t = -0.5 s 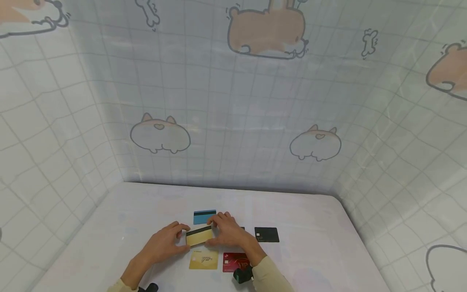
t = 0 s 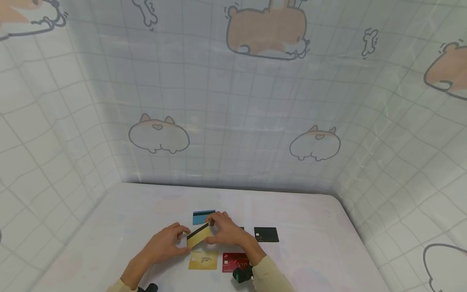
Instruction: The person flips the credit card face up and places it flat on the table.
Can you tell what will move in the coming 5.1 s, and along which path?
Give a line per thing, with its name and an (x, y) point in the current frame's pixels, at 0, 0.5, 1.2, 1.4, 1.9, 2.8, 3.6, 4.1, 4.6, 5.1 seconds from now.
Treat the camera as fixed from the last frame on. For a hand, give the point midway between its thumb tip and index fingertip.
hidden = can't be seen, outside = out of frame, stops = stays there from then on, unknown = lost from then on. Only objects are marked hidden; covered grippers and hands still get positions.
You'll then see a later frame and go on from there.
yellow credit card: (198, 236) (199, 233) (202, 226) (202, 225) (201, 225) (203, 223) (201, 227) stops
left hand: (183, 245) (186, 244) (192, 237) (192, 236) (192, 236) (191, 235) (188, 236) stops

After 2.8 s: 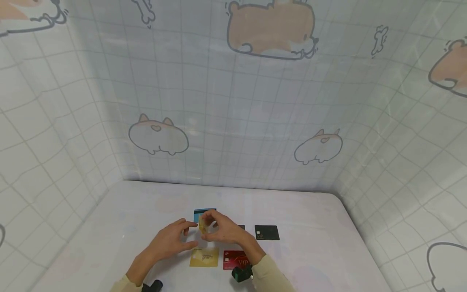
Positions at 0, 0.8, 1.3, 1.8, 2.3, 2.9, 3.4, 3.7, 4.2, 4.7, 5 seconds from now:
yellow credit card: (202, 226) (201, 230) (199, 233) (199, 233) (200, 233) (199, 232) (200, 236) stops
left hand: (190, 238) (187, 239) (187, 237) (188, 235) (186, 235) (184, 235) (182, 243) stops
right hand: (194, 229) (191, 232) (188, 236) (189, 236) (194, 236) (196, 235) (197, 239) stops

